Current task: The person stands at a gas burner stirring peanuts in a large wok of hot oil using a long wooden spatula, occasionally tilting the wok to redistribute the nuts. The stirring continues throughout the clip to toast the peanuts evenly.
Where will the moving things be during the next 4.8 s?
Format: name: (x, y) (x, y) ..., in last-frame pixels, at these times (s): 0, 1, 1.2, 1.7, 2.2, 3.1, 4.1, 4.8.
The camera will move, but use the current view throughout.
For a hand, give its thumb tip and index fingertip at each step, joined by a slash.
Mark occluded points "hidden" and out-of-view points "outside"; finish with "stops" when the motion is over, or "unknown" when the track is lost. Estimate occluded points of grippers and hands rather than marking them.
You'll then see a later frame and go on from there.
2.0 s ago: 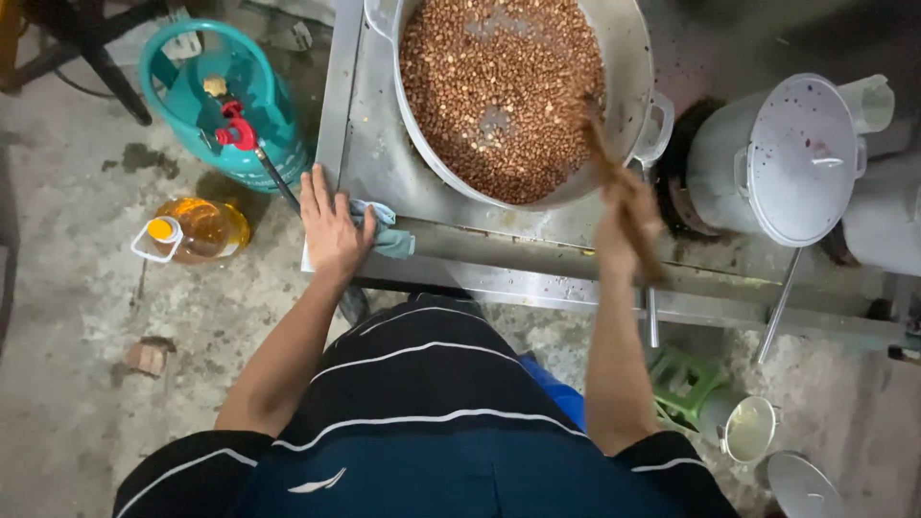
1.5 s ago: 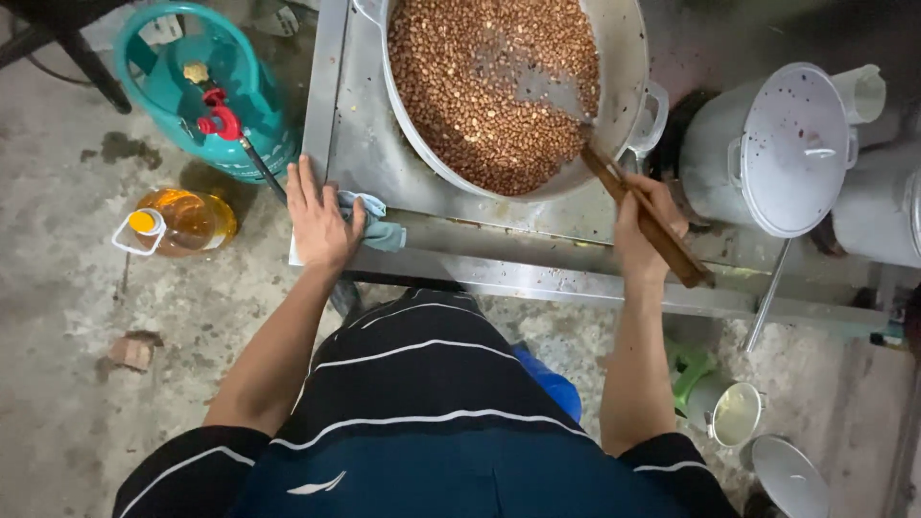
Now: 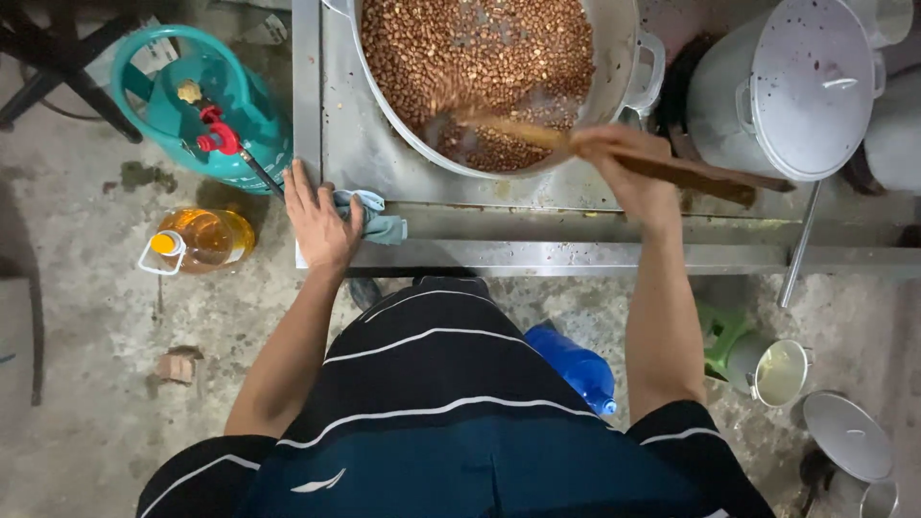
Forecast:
pair of long wooden stirring sticks: (612, 154) (505, 175) (472, 62) (689, 132) (567, 53) (539, 131) (595, 170) (648, 190)
right hand: (585, 151)/(580, 137) (480, 159)/(470, 145) (471, 60)/(461, 47) (674, 113)/(678, 101) (546, 44)/(537, 34) (547, 125)/(546, 101) (598, 178)/(595, 166) (615, 171)/(608, 156)

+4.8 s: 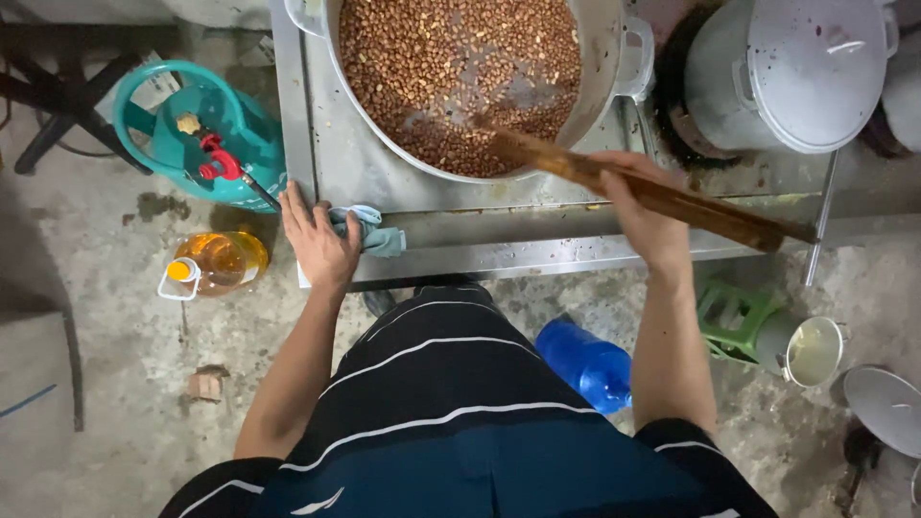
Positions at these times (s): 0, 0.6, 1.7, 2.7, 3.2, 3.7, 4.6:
pair of long wooden stirring sticks: (645, 190) (646, 152) (589, 54) (646, 157) (454, 47) (548, 105) (594, 135)
right hand: (607, 172)/(599, 158) (596, 151)/(592, 142) (582, 45)/(578, 32) (589, 165)/(564, 150) (446, 46)/(438, 32) (539, 106)/(539, 86) (589, 135)/(589, 121)

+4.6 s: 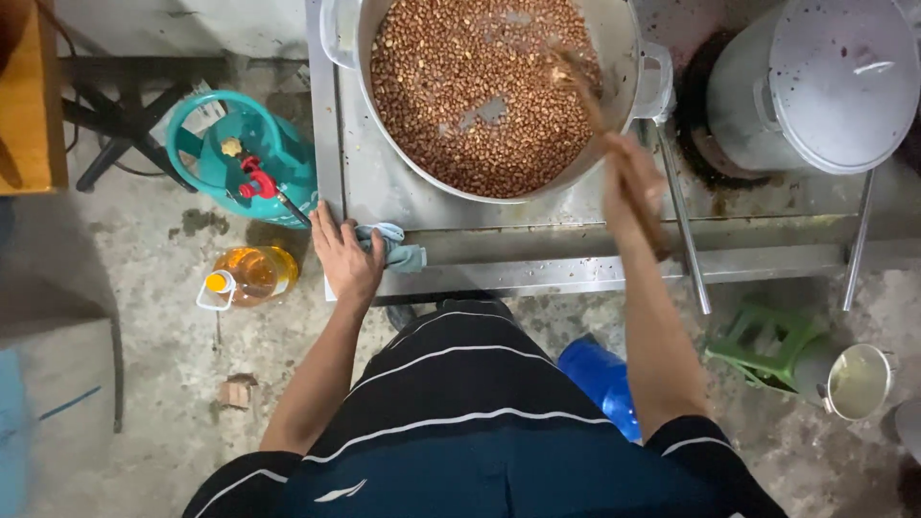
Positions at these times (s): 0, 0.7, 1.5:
pair of long wooden stirring sticks: (616, 154) (585, 126) (610, 98)
right hand: (611, 154)/(610, 141) (578, 126)/(572, 109) (579, 108)/(561, 108)

